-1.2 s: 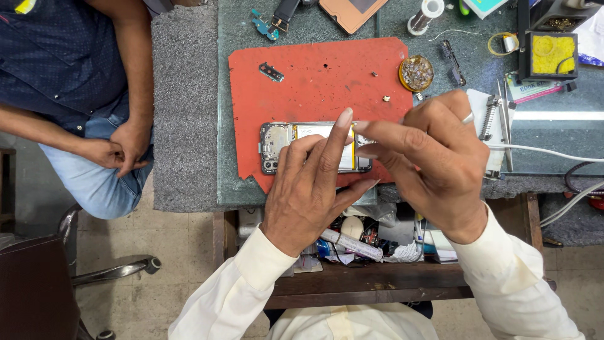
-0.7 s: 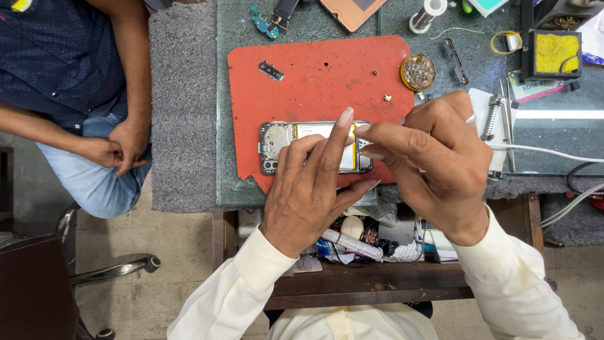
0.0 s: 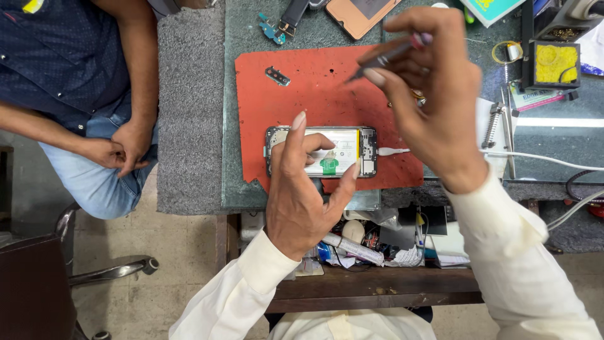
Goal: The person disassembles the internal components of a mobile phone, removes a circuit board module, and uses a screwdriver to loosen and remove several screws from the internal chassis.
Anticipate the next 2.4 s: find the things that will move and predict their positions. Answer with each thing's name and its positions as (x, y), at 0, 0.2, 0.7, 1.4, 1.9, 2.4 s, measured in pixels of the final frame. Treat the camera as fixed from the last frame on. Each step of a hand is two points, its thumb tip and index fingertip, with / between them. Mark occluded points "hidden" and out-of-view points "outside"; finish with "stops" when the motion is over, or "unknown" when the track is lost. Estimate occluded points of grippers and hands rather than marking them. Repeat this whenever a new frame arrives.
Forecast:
gray precision screwdriver with red cap: (387, 58) (351, 49) (412, 92) (410, 132) (411, 141) (420, 140)
left hand: (352, 168)/(297, 118) (344, 165)/(296, 118) (344, 161)/(313, 119) (345, 158)/(342, 149) (348, 165)/(350, 152) (360, 172)/(349, 137)
right hand: (380, 72)/(402, 32) (348, 53)/(364, 21) (398, 95)/(437, 61) (405, 138)/(439, 109) (397, 146)/(436, 111) (404, 144)/(450, 103)

